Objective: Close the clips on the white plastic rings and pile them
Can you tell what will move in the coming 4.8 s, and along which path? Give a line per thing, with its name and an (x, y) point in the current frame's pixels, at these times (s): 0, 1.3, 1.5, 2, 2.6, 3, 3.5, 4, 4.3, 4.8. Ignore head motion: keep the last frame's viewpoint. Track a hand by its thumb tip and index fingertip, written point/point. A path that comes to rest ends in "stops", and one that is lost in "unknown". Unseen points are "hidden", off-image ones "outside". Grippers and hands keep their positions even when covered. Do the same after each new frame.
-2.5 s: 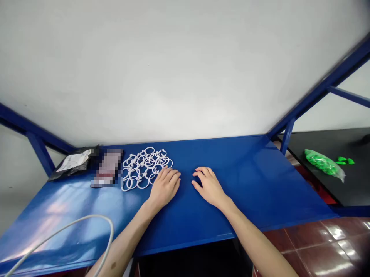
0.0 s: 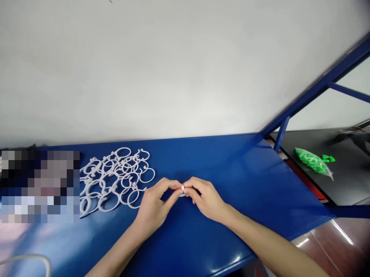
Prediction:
white plastic ring: (183, 192) (206, 168) stops
white plastic ring: (136, 199) (188, 192) (188, 200) (185, 196) (184, 196) (182, 196) (181, 197) (201, 171) (203, 170) (206, 168)
white plastic ring: hidden (135, 200) (135, 200) (135, 200) (135, 200) (135, 200) (135, 200) (143, 195) (147, 191) (178, 194)
left hand: (180, 189)/(182, 189) (190, 201)/(191, 203) (175, 188)/(175, 183) (180, 188)/(177, 187) (180, 190)/(179, 188) (180, 190)/(178, 191) (180, 193)/(178, 200) (146, 183)/(153, 177) (150, 185)/(156, 186) (179, 193)/(176, 188)
right hand: (183, 188)/(180, 194) (185, 183)/(180, 181) (184, 186)/(180, 183) (183, 188)/(185, 187) (184, 187)/(181, 188) (182, 188)/(182, 191) (183, 192)/(183, 199) (198, 171)/(198, 172) (191, 177)/(192, 175) (180, 191)/(179, 194)

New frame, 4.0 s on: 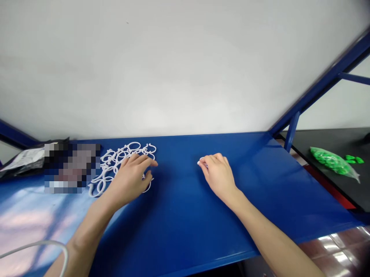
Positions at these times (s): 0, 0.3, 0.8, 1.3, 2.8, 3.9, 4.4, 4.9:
white plastic ring: (148, 181) (152, 178) (179, 180) (180, 183) (205, 167) stops
white plastic ring: hidden hidden (136, 180) (136, 180) (174, 176) (181, 182) (179, 182) (199, 162)
left hand: (151, 170)/(158, 167) (155, 173)/(161, 175) (180, 180)/(179, 177) (180, 179)/(178, 178) (164, 174)/(171, 174) (178, 181)/(182, 183) (176, 185)/(181, 186) (153, 162)/(149, 160)
right hand: (200, 163)/(200, 165) (193, 168)/(194, 167) (182, 179)/(180, 182) (182, 178)/(180, 183) (181, 182)/(178, 172) (179, 182)/(181, 181) (180, 185)/(177, 189) (196, 165)/(195, 165)

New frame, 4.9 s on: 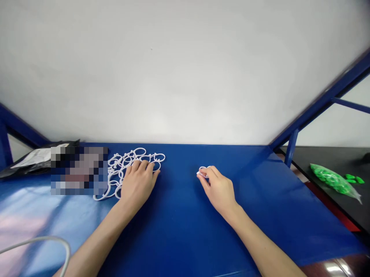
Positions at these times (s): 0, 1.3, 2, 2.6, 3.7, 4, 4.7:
white plastic ring: hidden (182, 192) (185, 195) (185, 188) (211, 161) stops
white plastic ring: (155, 165) (155, 165) (155, 165) (155, 165) (185, 189) (186, 191) (204, 170)
white plastic ring: hidden (141, 188) (141, 188) (141, 188) (141, 188) (141, 188) (164, 186)
left hand: (158, 169)/(154, 167) (181, 187)/(182, 189) (183, 192)/(185, 194) (179, 186)/(181, 184) (181, 186)/(183, 185) (181, 191)/(185, 191) (151, 166)/(150, 161)
right hand: (200, 174)/(199, 174) (186, 189)/(183, 193) (188, 192)/(182, 197) (187, 188)/(184, 189) (186, 186)/(184, 186) (186, 189)/(186, 195) (202, 172)/(202, 172)

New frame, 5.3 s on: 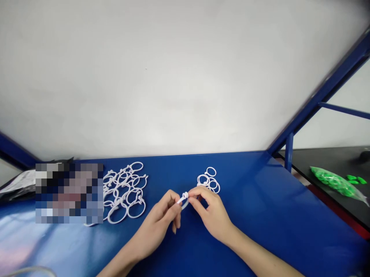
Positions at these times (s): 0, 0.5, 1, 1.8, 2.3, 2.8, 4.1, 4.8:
white plastic ring: (183, 202) (183, 207) (184, 214) (203, 184) hidden hidden hidden hidden
white plastic ring: (136, 209) (136, 209) (136, 209) (177, 197) (184, 210) (184, 212) (205, 183) hidden
white plastic ring: hidden hidden hidden hidden hidden hidden (155, 196) (181, 202)
white plastic ring: hidden hidden hidden (135, 208) (135, 208) (135, 208) (156, 188) (178, 203)
left hand: (180, 200)/(180, 211) (183, 201)/(182, 206) (185, 209)/(183, 218) (173, 194)/(172, 202) (182, 203)/(181, 208) (183, 209)/(183, 216) (154, 184)/(155, 183) (181, 207)/(181, 212)
right hand: (190, 196)/(187, 199) (186, 202)/(183, 204) (185, 209)/(180, 214) (187, 203)/(182, 190) (184, 207)/(182, 206) (187, 206)/(180, 211) (182, 209)/(180, 206) (185, 200)/(182, 202)

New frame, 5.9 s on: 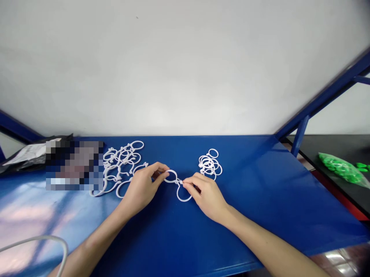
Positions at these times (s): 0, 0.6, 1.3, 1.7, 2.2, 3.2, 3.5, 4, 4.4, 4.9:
white plastic ring: (184, 192) (182, 189) (181, 191) (182, 186) (206, 163) hidden hidden hidden hidden hidden
white plastic ring: (171, 176) (159, 172) (159, 172) (159, 172) (175, 178) (182, 186) (182, 187) (182, 187) (208, 167) (207, 164)
white plastic ring: (140, 170) (140, 170) (140, 170) (140, 170) (140, 170) (140, 170) (140, 170) (140, 170) (157, 177) (181, 188)
left hand: (168, 172)/(168, 173) (178, 182)/(180, 184) (180, 188)/(183, 189) (176, 186)/(180, 181) (172, 183)/(173, 185) (181, 187)/(179, 189) (179, 190)/(181, 192) (178, 191)/(184, 193) (149, 168)/(146, 163) (177, 187)/(180, 190)
right hand: (184, 183)/(180, 185) (185, 183)/(181, 183) (185, 187)/(181, 192) (184, 186)/(182, 187) (193, 175)/(192, 169) (182, 188)/(181, 187) (182, 188)/(182, 190) (181, 190)/(182, 193) (205, 163)/(208, 160) (183, 190)/(180, 186)

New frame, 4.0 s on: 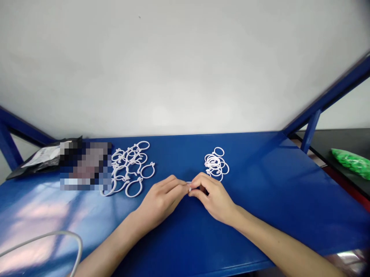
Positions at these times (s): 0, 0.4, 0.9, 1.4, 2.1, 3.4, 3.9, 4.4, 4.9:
white plastic ring: (190, 186) (215, 166) (215, 163) hidden hidden hidden hidden hidden hidden
white plastic ring: (148, 171) (164, 178) (189, 188) (189, 189) (191, 184) (213, 162) (215, 162) hidden hidden
white plastic ring: (134, 189) (134, 189) (134, 189) (134, 189) (134, 189) hidden (185, 189) (189, 191) (188, 194)
left hand: (185, 191)/(191, 192) (156, 167)/(152, 163) (185, 187)/(187, 190) (187, 185)/(188, 188) (188, 186)/(187, 186) (151, 179)/(140, 177) (182, 190)/(186, 188) (187, 188)/(188, 185) (187, 193)/(192, 192)
right hand: (189, 189)/(190, 192) (212, 162)/(214, 159) (190, 189)/(188, 186) (191, 186)/(190, 191) (193, 188)/(188, 186) (215, 160)/(213, 158) (191, 188)/(187, 183) (191, 186)/(189, 188) (190, 190)/(189, 197)

